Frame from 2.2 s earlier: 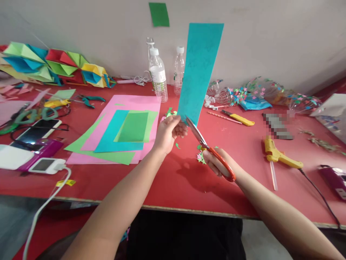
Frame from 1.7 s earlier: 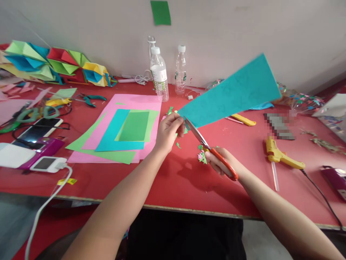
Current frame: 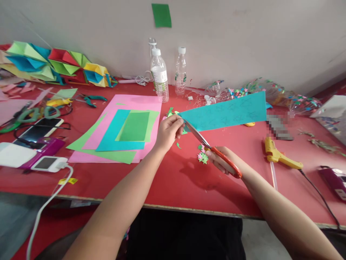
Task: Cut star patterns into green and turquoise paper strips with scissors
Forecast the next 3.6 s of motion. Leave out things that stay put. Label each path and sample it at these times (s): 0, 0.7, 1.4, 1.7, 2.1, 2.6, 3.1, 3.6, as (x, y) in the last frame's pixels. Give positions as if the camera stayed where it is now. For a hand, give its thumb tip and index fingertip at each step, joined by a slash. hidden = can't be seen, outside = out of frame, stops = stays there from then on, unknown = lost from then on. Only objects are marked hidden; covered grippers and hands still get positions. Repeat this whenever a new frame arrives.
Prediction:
long turquoise paper strip: (224, 113) (219, 97) (225, 104) (216, 95) (208, 82) (204, 85) (204, 89) (224, 99)
right hand: (201, 153)/(215, 163) (202, 153)/(210, 164) (203, 153)/(215, 163) (201, 152)/(209, 164) (200, 153)/(208, 166) (200, 151)/(209, 164) stops

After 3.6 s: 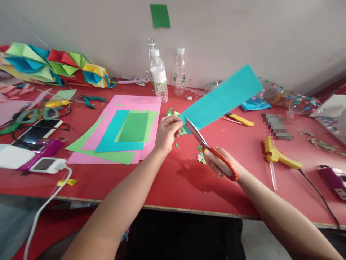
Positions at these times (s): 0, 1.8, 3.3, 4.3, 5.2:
red and yellow handled scissors: (209, 147) (208, 149) (236, 113) (244, 98) (233, 112)
long turquoise paper strip: (223, 99) (196, 126) (196, 80) (222, 91) (221, 74)
left hand: (183, 122)/(179, 128) (181, 118)/(170, 113) (189, 52)/(180, 53) (215, 89)/(214, 78) (192, 60)/(189, 57)
right hand: (201, 151)/(209, 164) (204, 151)/(202, 164) (237, 120)/(234, 139) (228, 103)/(237, 116) (226, 117)/(234, 133)

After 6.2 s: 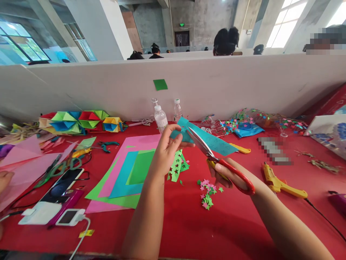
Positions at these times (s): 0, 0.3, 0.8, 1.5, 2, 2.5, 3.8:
red and yellow handled scissors: (215, 160) (213, 161) (211, 166) (210, 166) (213, 161) hidden (217, 164)
long turquoise paper strip: (204, 139) (202, 142) (199, 145) (192, 145) (190, 143) (192, 141) (180, 170)
left hand: (182, 134)/(181, 130) (182, 138)/(180, 132) (181, 133)/(179, 137) (180, 132)/(179, 138) (178, 131)/(177, 135) (179, 134)/(178, 130) (182, 142)/(180, 134)
right hand: (213, 164)/(215, 177) (209, 166)/(214, 179) (201, 173)/(216, 179) (200, 175)/(215, 181) (210, 164)/(209, 181) unknown

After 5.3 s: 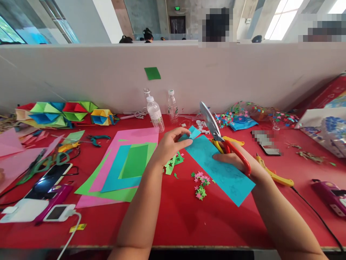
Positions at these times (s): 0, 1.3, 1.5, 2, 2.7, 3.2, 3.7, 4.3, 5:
red and yellow handled scissors: (222, 140) (222, 138) (223, 139) (215, 149) (209, 156) (207, 157) stops
long turquoise paper strip: (219, 166) (205, 149) stops
small turquoise paper star piece: (192, 133) (202, 143) (204, 152) (186, 128) (185, 128) (185, 130) (185, 131) (184, 133) (183, 133)
left hand: (192, 141)/(191, 136) (197, 145)/(199, 147) (204, 151)/(205, 155) (182, 132)/(181, 133) (181, 131)/(181, 134) (182, 133)/(181, 137) (182, 133)/(181, 137) (180, 134)/(180, 138) (179, 135)/(179, 139)
right hand: (212, 157)/(215, 155) (209, 146)/(219, 159) (208, 150)/(218, 159) (210, 161)/(213, 162) (203, 165)/(210, 170) (203, 165)/(210, 172) (205, 167)/(209, 175) (199, 166)/(212, 172) (198, 168)/(214, 172)

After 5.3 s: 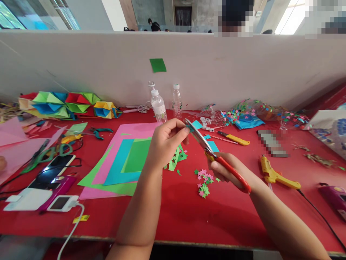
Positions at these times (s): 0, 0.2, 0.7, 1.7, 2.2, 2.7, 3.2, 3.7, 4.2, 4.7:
red and yellow handled scissors: (215, 155) (215, 154) (215, 155) (214, 155) (228, 137) (228, 143) (220, 147) (225, 145) (223, 145) (227, 154)
long turquoise paper strip: (212, 147) (212, 147) (212, 147) (212, 147) (212, 147) (212, 147) (212, 147) (225, 161) (227, 160) (224, 172)
left hand: (189, 129)/(187, 134) (191, 127)/(190, 132) (194, 127)/(192, 136) (189, 128)/(189, 135) (204, 141)/(200, 147) (210, 176)/(204, 179) (215, 166)/(216, 160) (215, 168)/(217, 164) (215, 171)/(218, 164) (204, 153)/(197, 157)
right hand: (207, 164)/(218, 171) (209, 162)/(218, 171) (208, 161)/(216, 169) (204, 162)/(220, 168) (218, 143)/(221, 154) (221, 146)/(225, 154) (222, 154)/(224, 157) (224, 153)/(227, 154) (224, 155)/(226, 153) (225, 161)/(225, 158)

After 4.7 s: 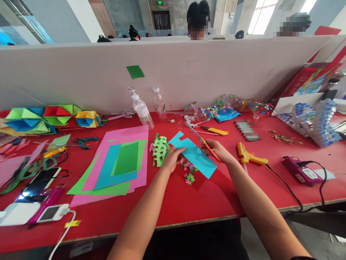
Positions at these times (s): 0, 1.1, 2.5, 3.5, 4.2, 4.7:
red and yellow handled scissors: (204, 143) (216, 134) (188, 158) stops
long turquoise paper strip: (194, 155) (186, 132) (166, 125) (166, 126) stops
left hand: (184, 145)/(180, 150) (177, 150)/(175, 156) (170, 146)/(171, 152) stops
right hand: (202, 149)/(204, 147) (207, 138)/(211, 141) (182, 166)/(194, 168) (180, 164)/(192, 168) (180, 164)/(191, 168) (182, 165)/(194, 167)

